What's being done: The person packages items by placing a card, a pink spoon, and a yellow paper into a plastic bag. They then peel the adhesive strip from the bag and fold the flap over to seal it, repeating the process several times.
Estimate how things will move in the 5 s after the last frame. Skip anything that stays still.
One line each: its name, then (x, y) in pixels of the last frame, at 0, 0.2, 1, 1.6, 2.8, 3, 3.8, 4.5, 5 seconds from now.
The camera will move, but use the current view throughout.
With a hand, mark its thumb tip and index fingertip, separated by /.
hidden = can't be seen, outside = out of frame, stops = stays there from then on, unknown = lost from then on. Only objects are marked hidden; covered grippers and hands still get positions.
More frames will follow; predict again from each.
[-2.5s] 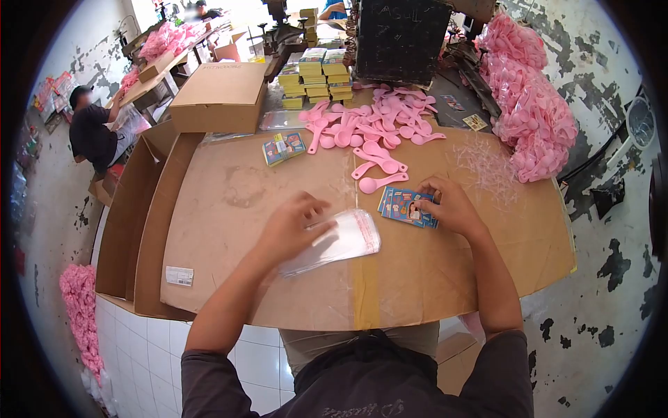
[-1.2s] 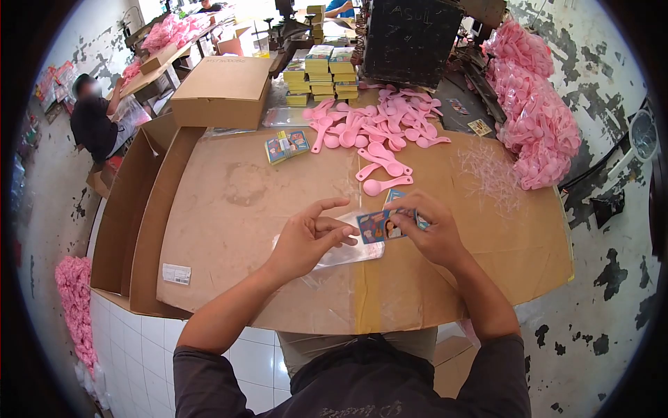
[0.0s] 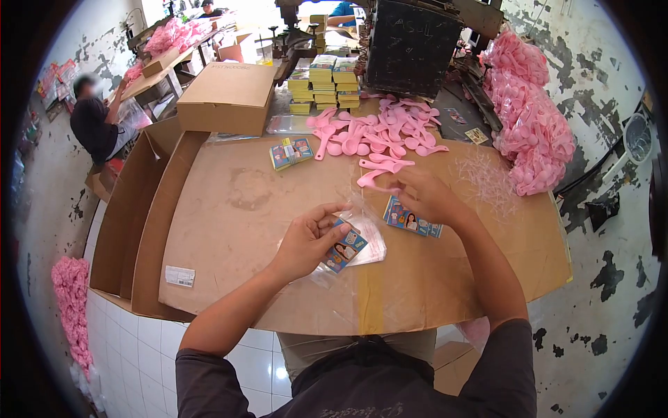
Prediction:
blue picture card with yellow back: (343, 248) (344, 247) (354, 272) (367, 267) (363, 264) (367, 263) (373, 258) (372, 253) (315, 189)
clear plastic bag: (338, 256) (339, 256) (351, 271) (366, 263) (365, 263) (368, 262) (374, 256) (373, 253) (317, 192)
pink plastic spoon: (376, 184) (388, 210) (350, 274) hidden hidden hidden hidden hidden (323, 214)
left hand: (346, 226)/(350, 208) (349, 229)/(352, 212) (349, 243)/(365, 225) (356, 242)/(363, 213) (354, 231)/(356, 206) (356, 233)/(358, 209) (350, 236)/(359, 228) (349, 231)/(358, 222) (287, 188)/(293, 179)
right hand: (401, 194)/(394, 186) (409, 205)/(400, 201) (372, 248)/(367, 241) (386, 218)/(385, 205) (481, 188)/(479, 167) (389, 244)/(381, 221) (393, 232)/(385, 228) (386, 246)/(378, 230) (412, 206)/(409, 190)

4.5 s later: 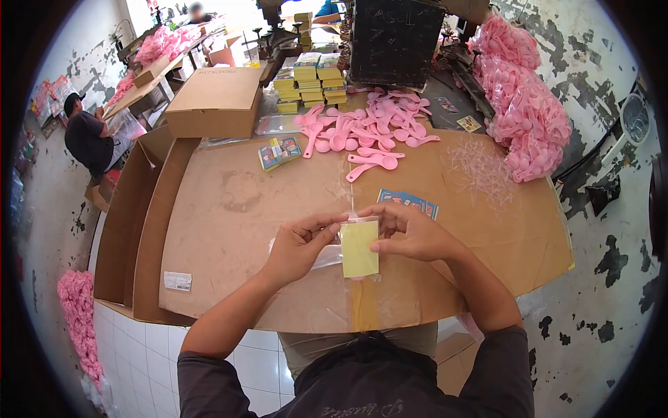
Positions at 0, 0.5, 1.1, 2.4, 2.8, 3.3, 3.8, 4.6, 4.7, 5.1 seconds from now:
blue picture card with yellow back: (360, 249) (298, 188) hidden hidden hidden hidden hidden hidden hidden hidden
blue picture card with yellow back: (402, 200) (402, 200) (401, 207) (360, 235) (331, 254) (326, 255) (330, 253) (323, 268) (323, 271) (310, 261)
clear plastic bag: (360, 249) (299, 190) hidden hidden hidden hidden hidden hidden hidden hidden
clear plastic bag: hidden (321, 249) (330, 243) (332, 264) (329, 264) (326, 262) (329, 262) (331, 270) (333, 272) (337, 253)
pink plastic spoon: (371, 159) (371, 159) (371, 159) (371, 159) (371, 159) (375, 174) (368, 207) (335, 267) (338, 269) hidden
left hand: (335, 228)/(345, 218) (270, 188)/(276, 179) (329, 229)/(328, 210) (352, 252)/(355, 219) (346, 240)/(350, 215) (342, 236)/(347, 218) (346, 240)/(349, 221) (347, 249)/(358, 228) (345, 252)/(359, 228) (354, 258)/(358, 214)
right hand: (374, 241)/(365, 225) (400, 199)/(397, 183) (414, 203)/(415, 192) (375, 232)/(372, 211) (379, 179)/(378, 177) (386, 178)/(377, 165) (368, 201)/(368, 164) (360, 239)/(351, 232) (361, 241)/(356, 233) (371, 228)/(367, 219)

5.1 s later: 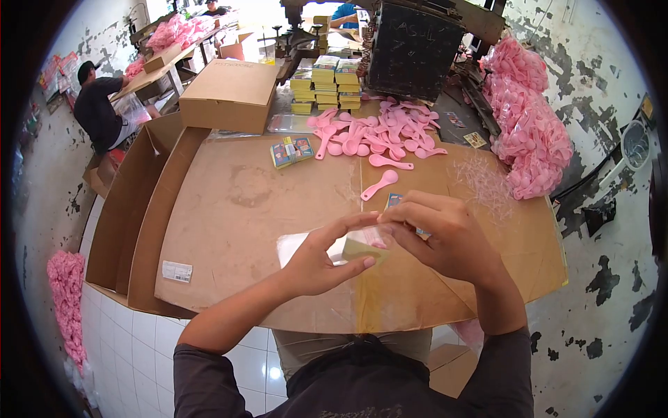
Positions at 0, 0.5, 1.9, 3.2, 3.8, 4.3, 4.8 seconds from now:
blue picture card with yellow back: (363, 251) (352, 266) (361, 262) (372, 255) (367, 247) (208, 143) hidden
clear plastic bag: (363, 251) (352, 264) (361, 260) (372, 257) (367, 248) (214, 143) hidden
pink plastic spoon: hidden hidden (368, 285) (377, 278) (373, 274) (235, 139) hidden
left hand: (369, 259)/(376, 216) (361, 242)/(363, 220) (356, 231)/(363, 226) (348, 238)/(356, 231) (346, 228)/(351, 217) (205, 165)/(209, 149) (340, 232)/(336, 222)
right hand: (391, 230)/(389, 221) (377, 218)/(375, 206) (377, 241)/(368, 221) (394, 234)/(385, 230) (381, 254)/(372, 240) (422, 200)/(423, 187) (418, 211)/(421, 200)

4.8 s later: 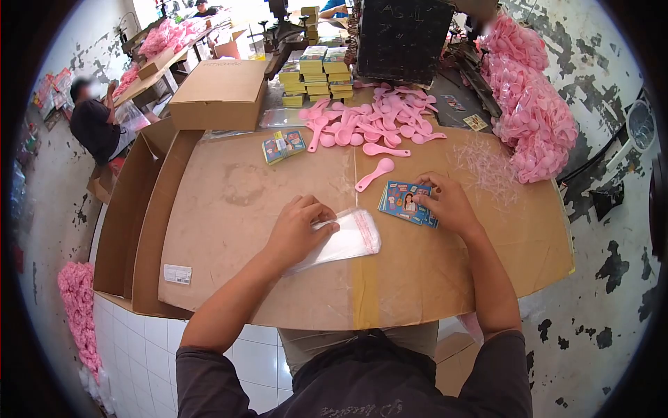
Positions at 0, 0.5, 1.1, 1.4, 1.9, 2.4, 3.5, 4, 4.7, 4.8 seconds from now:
blue picture card with yellow back: (407, 202) (374, 229) (383, 218) (387, 201) (362, 230) (337, 248) (341, 260) (360, 261) (359, 276) (354, 268)
clear plastic bag: (334, 240) (329, 235) (321, 247) (334, 238) (340, 257) (332, 258) (344, 262) (367, 252) (363, 271) (359, 264)
pink plastic spoon: (376, 173) (376, 173) (376, 173) (376, 173) (376, 173) (353, 175) (342, 268) hidden hidden hidden
left hand: (333, 226)/(330, 216) (330, 216)/(327, 212) (328, 216)/(331, 215) (342, 227)/(345, 227) (352, 238)/(357, 230) (339, 224)/(345, 215) (342, 230)/(353, 211) (357, 242)/(362, 209) (354, 249)/(361, 216) (350, 242)/(357, 214)
right hand: (416, 201)/(418, 188) (389, 221)/(386, 215) (390, 215)/(386, 207) (396, 200)/(394, 185) (376, 221)/(372, 207) (368, 176)/(353, 167) (364, 228)/(357, 225) (384, 211)/(381, 199) (414, 192)/(413, 190) (460, 184)/(452, 184)

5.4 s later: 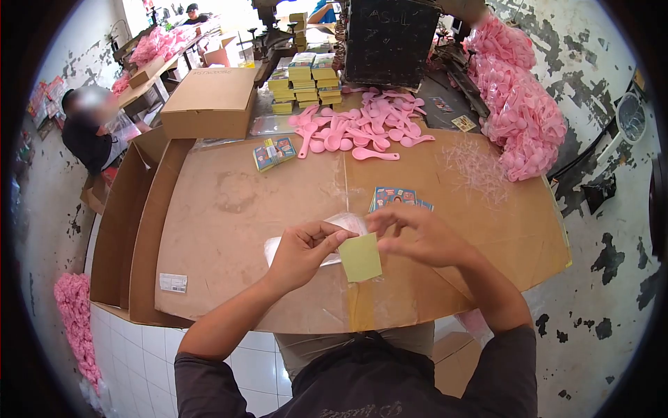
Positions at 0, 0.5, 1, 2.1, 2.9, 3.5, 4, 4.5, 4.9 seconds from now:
blue picture card with yellow back: (360, 257) (359, 256) (359, 257) (132, 162) hidden hidden hidden hidden hidden
blue picture card with yellow back: (395, 198) (395, 198) (395, 198) (395, 198) (400, 203) (371, 211) (365, 227) (356, 233) (332, 255)
clear plastic bag: (360, 257) (358, 254) (359, 258) (132, 162) hidden hidden hidden hidden hidden
clear plastic bag: hidden hidden hidden (317, 248) (325, 245) (323, 237) (333, 256) (329, 270) (329, 269)
pink plastic spoon: hidden hidden (357, 282) (141, 141) hidden hidden hidden hidden hidden
left hand: (341, 235)/(348, 237) (336, 234)/(344, 225) (330, 233)/(341, 228) (176, 168)/(188, 152) (317, 226)/(315, 222) (325, 224)/(332, 227) (338, 237)/(342, 238) (343, 244)/(347, 243) (339, 238)/(344, 234)
right hand: (382, 239)/(374, 221) (375, 228)/(367, 224) (379, 231)/(369, 228) (408, 198)/(405, 182) (413, 197)/(412, 193) (388, 205)/(386, 198) (381, 220)/(378, 208) (373, 220)/(374, 205) (366, 204)/(358, 203)

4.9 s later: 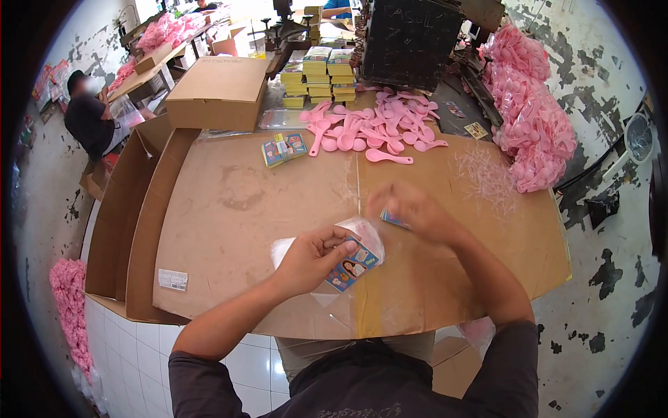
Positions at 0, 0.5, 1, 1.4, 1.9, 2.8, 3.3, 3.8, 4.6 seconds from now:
blue picture card with yellow back: (350, 264) (346, 255) (344, 255) (344, 255) (349, 264) (356, 273) (381, 271) (392, 289) (381, 274)
clear plastic bag: (339, 275) (336, 266) (337, 264) (336, 263) (340, 271) (350, 276) (376, 264) (386, 276) (378, 265)
pink plastic spoon: hidden hidden (358, 182) (357, 183) (385, 223) (363, 262) (379, 273) hidden hidden
bunch of pink spoons: (361, 133) (359, 132) (378, 167) (386, 170) stops
left hand: (352, 244)/(357, 240) (346, 237)/(350, 233) (346, 238)/(350, 231) (345, 236)/(351, 230) (354, 245)/(360, 234) (358, 255)/(368, 244) (358, 255)/(367, 226) (380, 264)/(390, 239) (376, 244)/(381, 221)
right hand: (384, 211)/(374, 209) (341, 139)/(346, 120) (385, 174)/(372, 156) (388, 183)/(378, 174) (403, 218)/(396, 207) (389, 248)/(371, 234) (397, 254)/(388, 250) (406, 243)/(403, 228) (461, 200)/(459, 203)

